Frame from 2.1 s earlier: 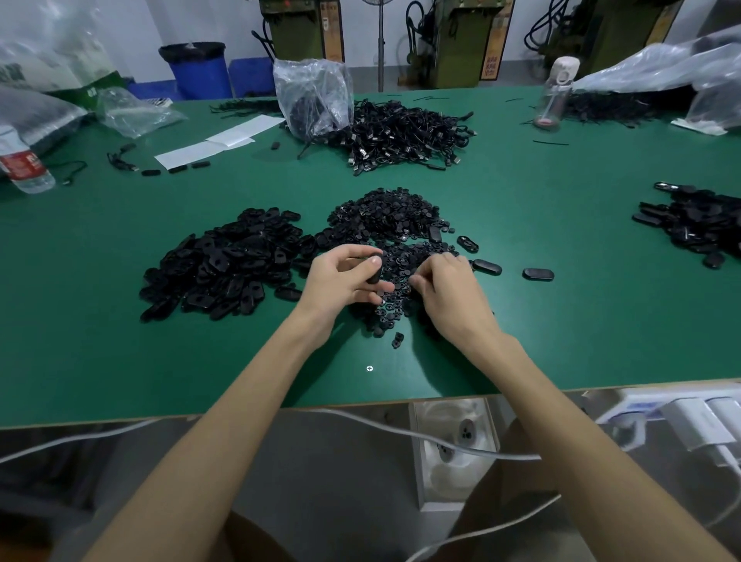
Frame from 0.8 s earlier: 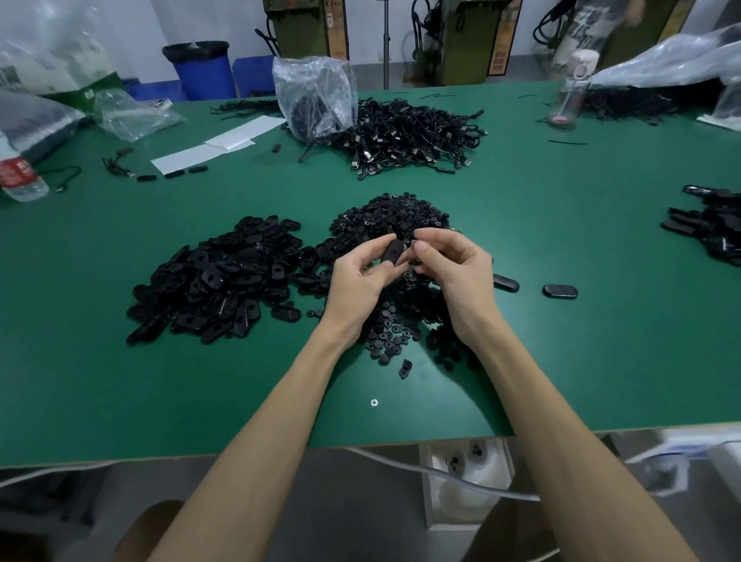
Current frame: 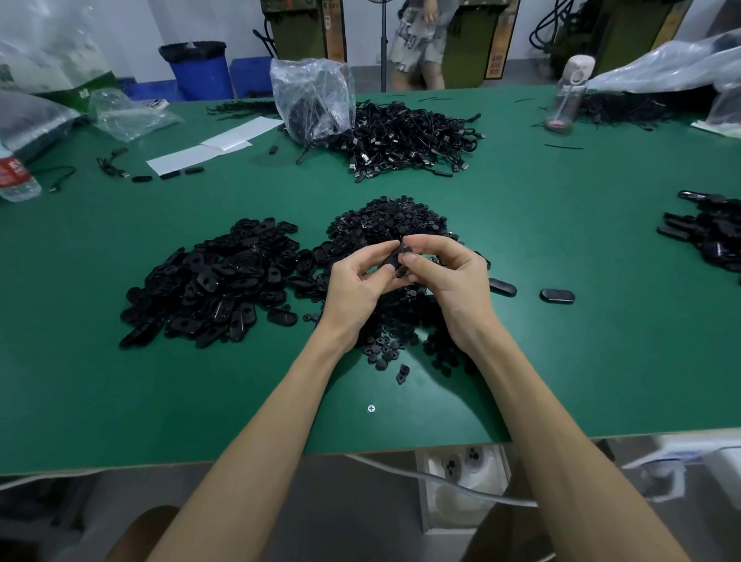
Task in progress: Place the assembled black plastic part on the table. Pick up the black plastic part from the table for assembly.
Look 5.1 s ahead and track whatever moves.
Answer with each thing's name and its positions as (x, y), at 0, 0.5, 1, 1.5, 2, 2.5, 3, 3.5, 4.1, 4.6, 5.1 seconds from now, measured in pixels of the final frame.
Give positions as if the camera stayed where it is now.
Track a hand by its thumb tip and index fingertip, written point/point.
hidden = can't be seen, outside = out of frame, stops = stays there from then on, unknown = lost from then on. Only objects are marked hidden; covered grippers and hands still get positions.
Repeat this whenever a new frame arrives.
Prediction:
black oval plastic shell: (396, 257) (397, 261) (401, 262) (395, 261) (396, 261) (389, 267) (402, 259) (452, 235) (502, 246) (500, 261) (500, 261)
black oval plastic shell: hidden hidden hidden hidden hidden hidden hidden hidden hidden (332, 267) (361, 250)
left hand: (390, 269)/(394, 247) (394, 269)/(397, 248) (400, 269)/(402, 252) (393, 264)/(395, 253) (393, 267)/(396, 254) (391, 275)/(397, 260) (398, 268)/(402, 253) (355, 242)/(366, 233) (314, 268)/(319, 273) (341, 263)/(336, 258) (367, 253)/(368, 237)
right hand: (405, 259)/(406, 243) (410, 262)/(408, 253) (410, 265)/(409, 257) (406, 265)/(395, 256) (408, 258)/(404, 248) (402, 268)/(403, 266) (410, 260)/(410, 257) (460, 242)/(461, 238) (502, 255)/(513, 250) (429, 261)/(432, 248) (402, 281)/(403, 279)

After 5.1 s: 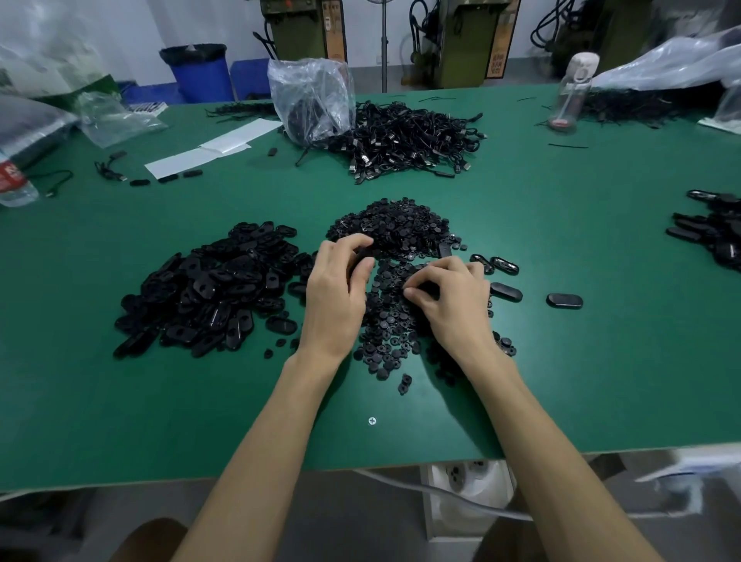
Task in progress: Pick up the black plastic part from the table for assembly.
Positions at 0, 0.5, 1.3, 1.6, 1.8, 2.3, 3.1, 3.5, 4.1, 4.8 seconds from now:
black oval plastic shell: (361, 255) (378, 265) (390, 265) (389, 266) (371, 258) (364, 255) (389, 258) (390, 260) (383, 257) (396, 264)
left hand: (367, 258)/(368, 242) (381, 266)/(391, 250) (383, 275)/(393, 263) (383, 278)/(393, 253) (367, 268)/(376, 248) (357, 263)/(368, 247) (388, 266)/(390, 258) (390, 269)/(391, 255) (380, 270)/(381, 255) (391, 277)/(392, 261)
right hand: (404, 287)/(405, 284) (429, 266)/(424, 260) (425, 260)/(420, 252) (424, 267)/(417, 257) (418, 271)/(419, 264) (409, 289)/(407, 288) (415, 278)/(419, 269) (418, 275)/(420, 264) (412, 265)/(413, 252) (418, 265)/(416, 250)

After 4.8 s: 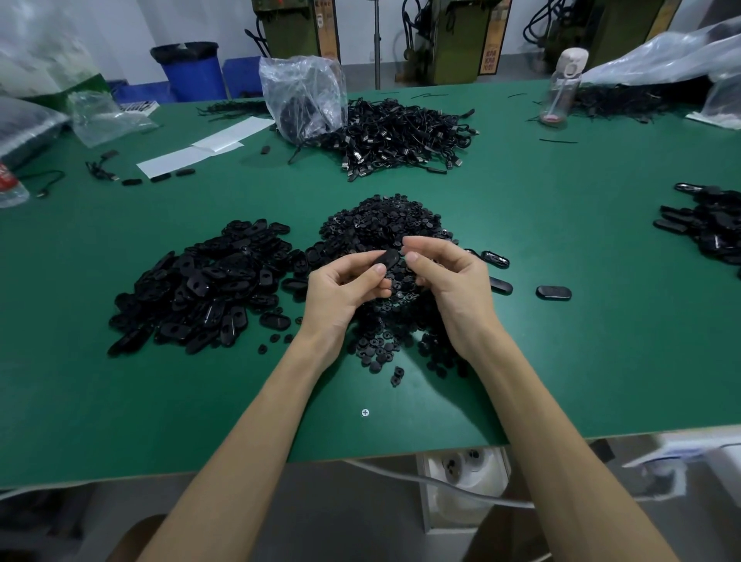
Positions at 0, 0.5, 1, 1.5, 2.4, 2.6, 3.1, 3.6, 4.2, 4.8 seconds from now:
black oval plastic shell: (388, 258) (387, 257) (382, 255) (379, 259) (386, 265) (386, 264) (381, 268) (384, 265) (385, 267) (381, 273)
right hand: (409, 260)/(407, 245) (409, 257)/(411, 248) (403, 260)/(399, 257) (398, 266)/(396, 259) (401, 268)/(397, 263) (401, 268)/(397, 264) (389, 272)/(387, 268) (398, 265)/(390, 252) (397, 272)/(398, 262) (390, 279)/(389, 269)

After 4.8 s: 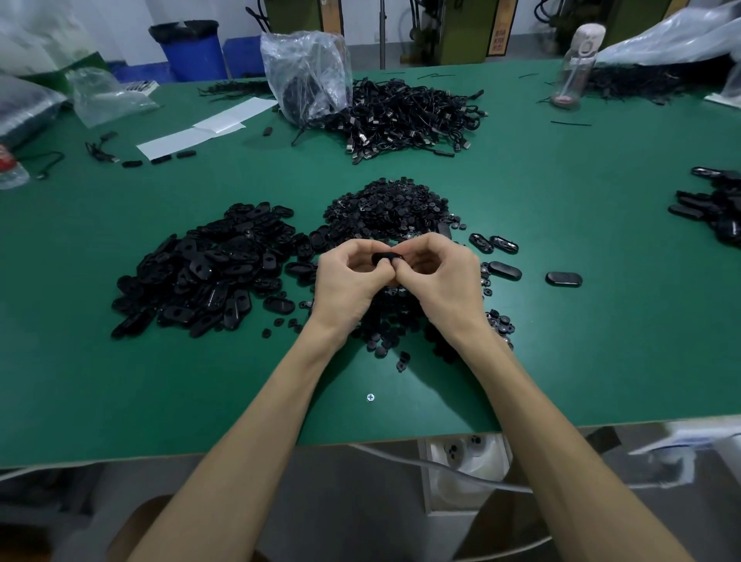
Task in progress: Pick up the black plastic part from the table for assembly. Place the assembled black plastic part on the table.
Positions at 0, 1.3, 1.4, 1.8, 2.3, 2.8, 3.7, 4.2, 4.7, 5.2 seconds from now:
black oval plastic shell: (387, 257) (393, 250) (397, 246) (494, 236) (511, 251) stops
left hand: (386, 267)/(390, 254) (392, 258)/(390, 247) (387, 253)/(387, 242) (356, 259)/(366, 242) (303, 287)/(304, 245) (327, 249)/(325, 241) (292, 267)/(286, 223) (340, 251)/(328, 256) (376, 256)/(367, 253) (395, 260)/(378, 247)
right hand: (396, 263)/(396, 252) (403, 255)/(403, 247) (408, 251)/(408, 241) (502, 238)/(506, 219) (402, 253)/(401, 242) (390, 276)/(389, 275) (421, 264)/(407, 252) (413, 251)/(409, 251) (414, 251)/(407, 245) (408, 250)/(403, 241)

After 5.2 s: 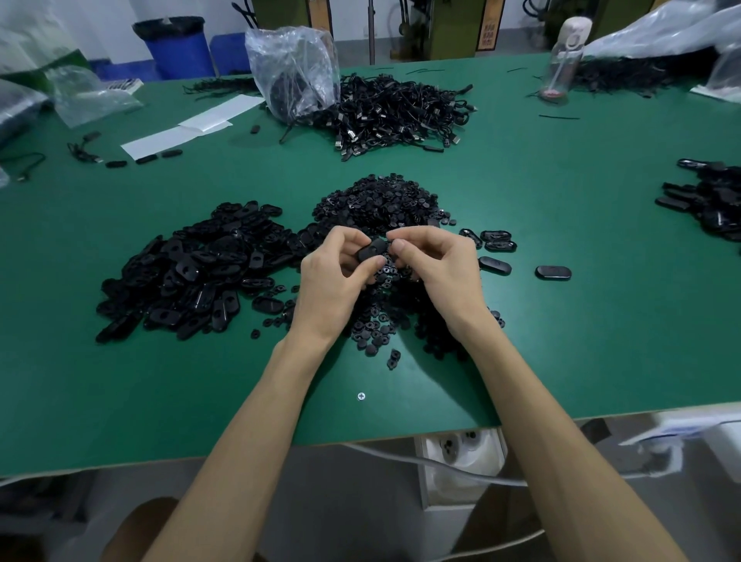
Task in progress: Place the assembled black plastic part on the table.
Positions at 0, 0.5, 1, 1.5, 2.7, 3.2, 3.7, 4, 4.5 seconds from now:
right hand: (397, 247)/(392, 238) (392, 250)/(391, 244) (396, 248)/(384, 240) (394, 246)/(395, 242) (387, 256)/(373, 240) (394, 242)/(389, 230) (391, 248)/(395, 244) (389, 256)/(393, 252) (388, 256)/(393, 252)

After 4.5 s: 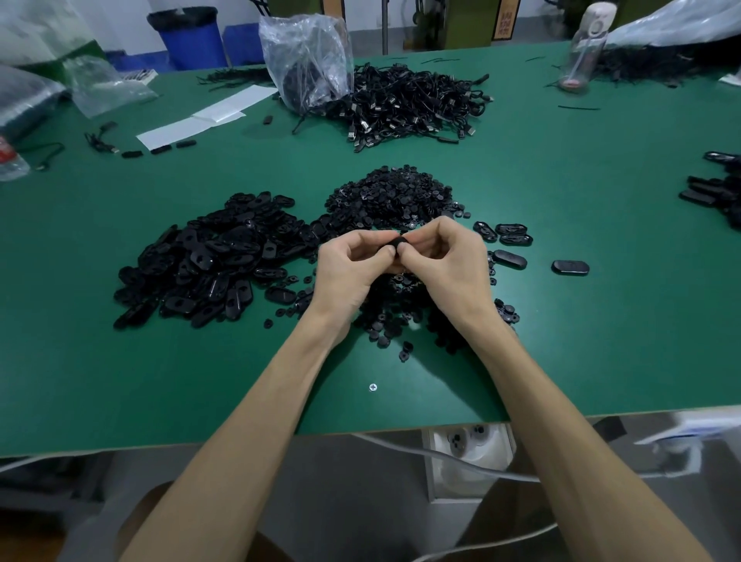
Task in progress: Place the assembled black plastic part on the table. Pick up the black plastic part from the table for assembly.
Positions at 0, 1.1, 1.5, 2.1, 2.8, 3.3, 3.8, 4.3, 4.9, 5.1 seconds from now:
black oval plastic shell: (397, 242) (515, 219) (492, 215) stops
black oval plastic shell: hidden hidden hidden hidden hidden (367, 222) (381, 227) (396, 233) stops
left hand: (391, 253)/(394, 241) (285, 274)/(287, 249) (301, 226)/(303, 224) (263, 272)/(249, 224) (287, 197)/(291, 212) (368, 226)/(372, 227) (377, 237)/(389, 231) (391, 247)/(402, 234) (389, 244)/(393, 233) (388, 243)/(397, 225)
right hand: (402, 248)/(407, 244) (504, 225)/(523, 221) (413, 242)/(422, 212) (401, 261)/(399, 258) (402, 255)/(405, 257) (409, 243)/(406, 240) (420, 222)/(416, 228) (418, 233)/(412, 229) (417, 229)/(411, 219) (415, 231)/(408, 221)

